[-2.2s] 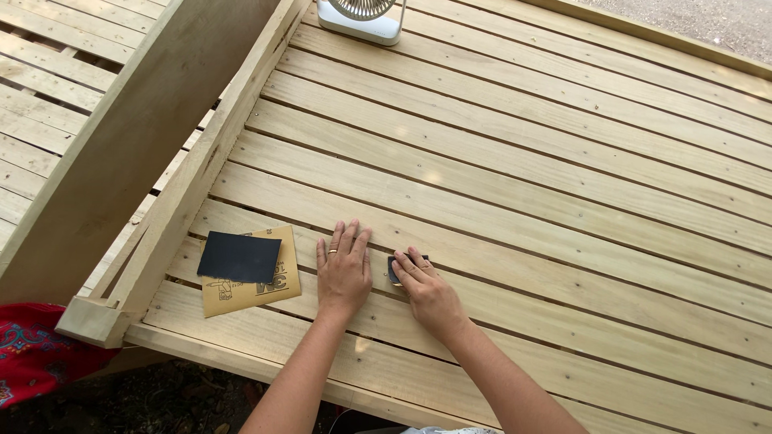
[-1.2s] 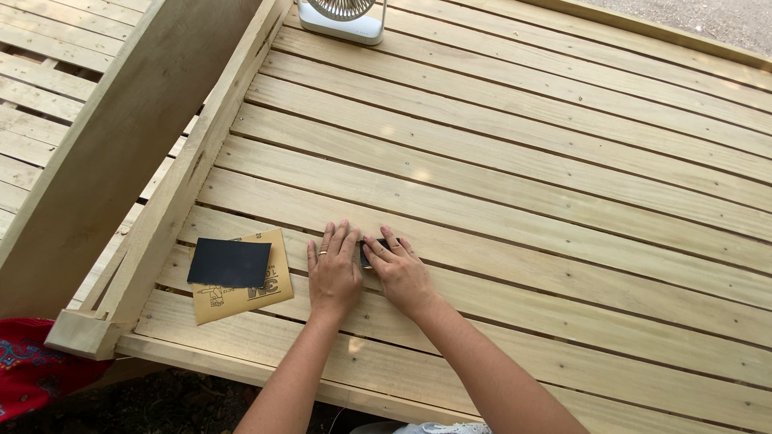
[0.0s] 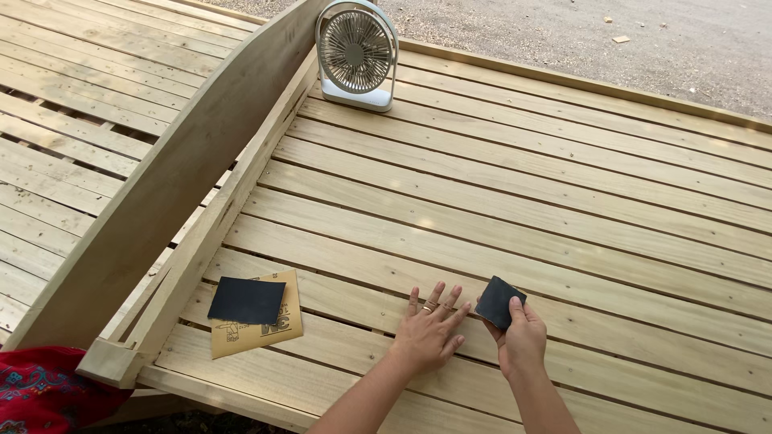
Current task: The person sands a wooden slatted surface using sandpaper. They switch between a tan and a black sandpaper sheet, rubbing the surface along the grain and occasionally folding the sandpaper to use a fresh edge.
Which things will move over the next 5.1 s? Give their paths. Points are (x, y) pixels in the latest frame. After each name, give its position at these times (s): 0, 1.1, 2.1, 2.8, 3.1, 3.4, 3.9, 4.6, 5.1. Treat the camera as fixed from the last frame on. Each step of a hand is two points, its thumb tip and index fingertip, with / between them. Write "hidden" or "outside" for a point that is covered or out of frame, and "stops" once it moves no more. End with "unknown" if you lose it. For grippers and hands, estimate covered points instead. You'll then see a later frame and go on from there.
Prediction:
small folded black sandpaper: (499, 303) (406, 281) (410, 316) (423, 315) (399, 304) (387, 302) (396, 329) (403, 348) (403, 353)
left hand: (460, 339)/(466, 303) (372, 287)/(367, 258) (374, 302)/(367, 271) (371, 304)/(367, 278) (368, 305)/(365, 278) (365, 302)/(362, 278) (344, 313)/(341, 287) (352, 319)/(353, 286) (349, 319)/(352, 288)
right hand: (516, 298)/(499, 291) (397, 305)/(398, 281) (404, 331)/(395, 305) (422, 327)/(405, 306) (409, 321)/(392, 301) (385, 326)/(375, 303) (396, 341)/(382, 323) (403, 360)/(384, 343) (406, 366)/(387, 349)

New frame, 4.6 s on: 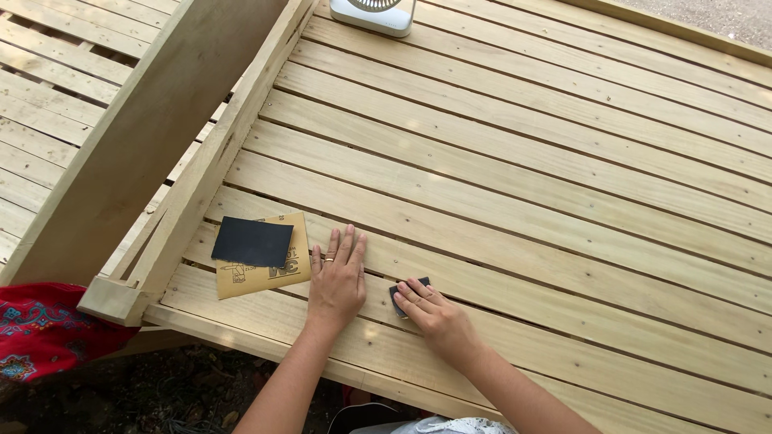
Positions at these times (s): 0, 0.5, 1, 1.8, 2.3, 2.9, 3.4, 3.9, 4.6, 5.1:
small folded black sandpaper: (410, 295) (410, 300) (396, 271) (423, 272) (414, 266) (417, 265) (421, 266) (425, 272) (421, 266) (445, 272)
left hand: (359, 266)/(360, 232) (355, 265)/(359, 234) (353, 264)/(357, 234) (353, 265)/(354, 236) (398, 250)/(399, 215) (393, 253)/(399, 221) stops
right hand: (410, 306)/(391, 290) (413, 312)/(394, 295) (402, 287)/(385, 269) (431, 288)/(413, 267) (419, 283)/(406, 259) (408, 282)/(410, 256) (412, 281)/(414, 257) (427, 291)/(421, 268) (424, 278)/(419, 259) (447, 289)/(435, 266)

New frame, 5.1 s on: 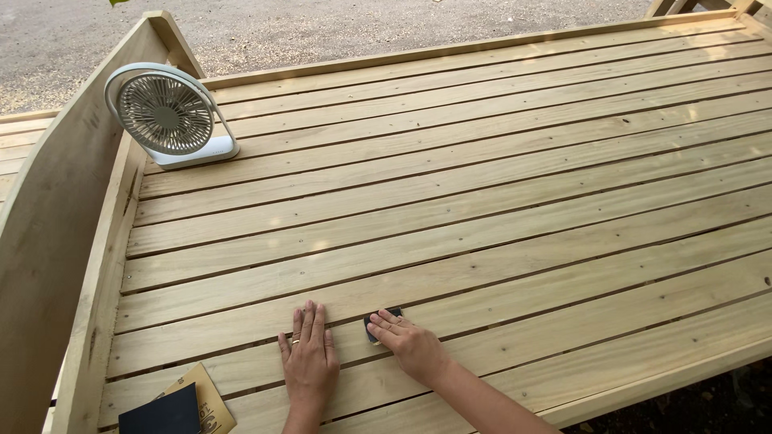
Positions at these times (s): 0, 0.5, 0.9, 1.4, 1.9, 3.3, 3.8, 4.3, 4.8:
small folded black sandpaper: (382, 324) (427, 311) (396, 329) (495, 301) (506, 281) (407, 287) (413, 289) (409, 282) (413, 275)
left hand: (327, 332)/(318, 304) (326, 332)/(316, 305) (328, 329)/(318, 301) (378, 331)/(364, 296) (439, 321)/(437, 284) (376, 276)/(382, 263) (399, 280)/(406, 271) (396, 271)/(393, 279) (394, 274)/(397, 279)
right hand: (392, 338)/(371, 324) (438, 324)/(417, 309) (400, 343)/(386, 330) (502, 293)/(492, 287) (509, 280)/(504, 271) (417, 275)/(408, 269) (418, 272)/(413, 271) (417, 273)/(422, 256) (408, 286)/(420, 261)

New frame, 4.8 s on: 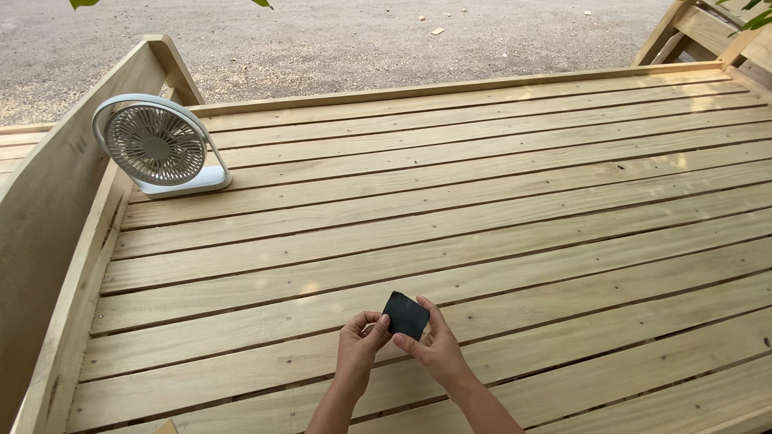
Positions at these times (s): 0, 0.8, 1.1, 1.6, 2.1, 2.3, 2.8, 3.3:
small folded black sandpaper: (405, 317) (353, 285) (354, 289) (364, 290) (345, 292) (323, 297) (329, 295) (331, 297)
left hand: (386, 315)/(389, 320) (319, 316)/(306, 290) (321, 316)/(309, 291) (310, 317)/(290, 295) (311, 315)/(292, 293) stops
right hand: (400, 330)/(413, 302) (350, 287)/(347, 280) (357, 288)/(353, 285) (362, 291)/(367, 287) (344, 295)/(346, 291) (325, 298)/(327, 294) (332, 299)/(333, 295) (331, 300)/(335, 295)

